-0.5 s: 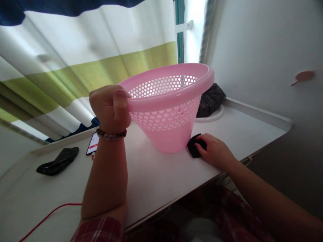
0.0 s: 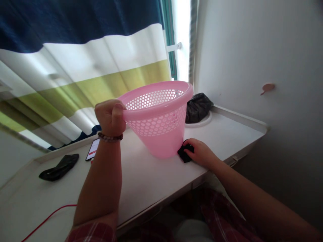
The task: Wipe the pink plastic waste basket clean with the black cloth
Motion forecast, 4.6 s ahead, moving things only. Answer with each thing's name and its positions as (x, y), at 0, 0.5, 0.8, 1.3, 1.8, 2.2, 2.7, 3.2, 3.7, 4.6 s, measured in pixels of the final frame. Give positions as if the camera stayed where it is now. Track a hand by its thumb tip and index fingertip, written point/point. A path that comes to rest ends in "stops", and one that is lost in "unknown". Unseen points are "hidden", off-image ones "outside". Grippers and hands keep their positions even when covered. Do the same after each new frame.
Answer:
pink plastic waste basket: (158, 121) (169, 140) (179, 158) (178, 174) (184, 177) (185, 183) (186, 189) (184, 184) (187, 185) (184, 180)
black cloth: (185, 153) (198, 162) (197, 168) (193, 173) (177, 184) (181, 194) (181, 190) (184, 185) (192, 177) (192, 168)
right hand: (186, 150)/(184, 146) (204, 165)/(208, 158) (207, 169)/(207, 159) (200, 172)/(196, 164) (190, 184)/(185, 173) (188, 190)/(187, 186) (189, 186)/(187, 181) (193, 182)/(191, 177) (200, 176)/(197, 168) (193, 168)/(193, 163)

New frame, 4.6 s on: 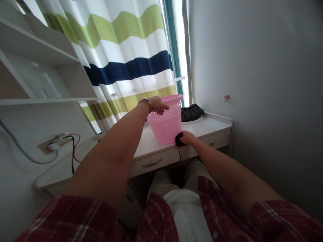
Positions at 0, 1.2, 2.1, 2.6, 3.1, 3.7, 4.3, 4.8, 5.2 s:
black cloth: (179, 139) (176, 130) (178, 138) (178, 139) (178, 138) (179, 131) (176, 116) (169, 132) (168, 135)
right hand: (180, 138)/(181, 137) (178, 128)/(179, 125) (179, 138)/(180, 136) (179, 138)/(180, 136) (179, 137)/(180, 136) (180, 131)/(181, 127) (179, 116)/(179, 113) (174, 132)/(172, 122) (173, 135)/(167, 122)

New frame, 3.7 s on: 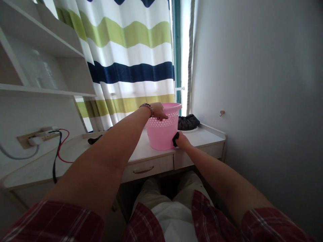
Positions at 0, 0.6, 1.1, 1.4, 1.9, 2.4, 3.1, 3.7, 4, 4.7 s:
pink plastic waste basket: (163, 127) (163, 126) (162, 126) (160, 126) (160, 126) (160, 126) (161, 125) (160, 120) (157, 116) (155, 111)
black cloth: (176, 139) (174, 124) (166, 139) (165, 142) (163, 144) (166, 143) (172, 145) (173, 130) (168, 133) (164, 131)
right hand: (176, 139)/(178, 135) (178, 124)/(178, 122) (171, 139)/(170, 129) (170, 142)/(165, 129) (168, 144)/(164, 128) (170, 143)/(164, 131) (175, 144)/(174, 142) (174, 129)/(173, 127) (169, 133)/(169, 133) (165, 131)/(165, 131)

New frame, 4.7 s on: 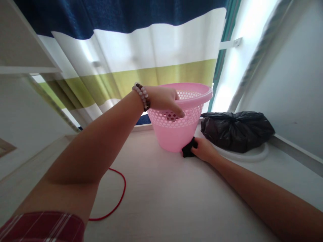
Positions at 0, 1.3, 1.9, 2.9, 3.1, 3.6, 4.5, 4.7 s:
pink plastic waste basket: (177, 118) (176, 114) (179, 113) (181, 113) (180, 113) (180, 113) (174, 117) (176, 116)
black cloth: (189, 148) (190, 133) (190, 133) (194, 133) (189, 144) (190, 136) (190, 149) (190, 151)
left hand: (183, 117)/(174, 116) (173, 96)/(170, 104) (174, 97)/(170, 104) (173, 98)/(170, 104) (173, 98)/(170, 105) (171, 97)/(167, 104) (170, 96)/(165, 106) (171, 96)/(164, 106)
right hand: (192, 149)/(191, 147) (192, 129)/(191, 131) (195, 127)/(195, 132) (199, 129)/(199, 126) (194, 140)/(193, 137) (195, 132)/(194, 128) (194, 142)/(194, 141) (193, 145)/(194, 147)

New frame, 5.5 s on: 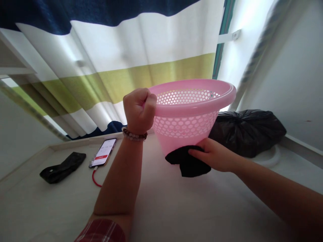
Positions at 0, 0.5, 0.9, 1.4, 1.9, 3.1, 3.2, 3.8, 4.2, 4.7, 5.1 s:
pink plastic waste basket: (186, 122) (184, 122) (181, 121) (179, 120) (178, 121) (192, 157) (193, 160) (190, 177) (198, 160) (197, 152) (195, 152)
black cloth: (189, 160) (202, 147) (187, 164) (194, 145) (188, 159) (205, 168) (206, 168) (205, 185) (187, 196) (196, 183) (188, 196)
left hand: (153, 95)/(149, 109) (158, 95)/(150, 110) (160, 94)/(152, 109) (161, 94)/(152, 110) (159, 94)/(153, 109) (235, 144)/(176, 139) (240, 155)/(175, 145) (222, 176)/(141, 164) (204, 152)/(151, 151) (202, 151)/(155, 146) (203, 150)/(157, 146)
right hand: (190, 152)/(191, 157) (202, 147)/(216, 156) (186, 156)/(190, 161) (197, 141)/(201, 147) (191, 153)/(199, 156) (214, 170)/(210, 161) (214, 173)/(208, 163) (215, 186)/(208, 177) (195, 198)/(193, 192) (210, 186)/(200, 176) (199, 198)/(195, 193)

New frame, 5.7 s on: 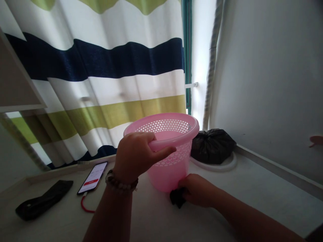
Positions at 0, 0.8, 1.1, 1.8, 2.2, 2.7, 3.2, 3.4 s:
pink plastic waste basket: (166, 152) (164, 151) (164, 150) (166, 151) (165, 152) (164, 152) (162, 153) (160, 155)
black cloth: (178, 197) (181, 187) (174, 174) (183, 177) (175, 192) (176, 187) (175, 181) (183, 171)
right hand: (185, 196)/(181, 195) (190, 185)/(184, 184) (184, 179)/(179, 165) (191, 179)/(182, 167) (185, 188)/(178, 185) (185, 186)/(178, 181) (185, 181)/(179, 173) (190, 177)/(185, 165)

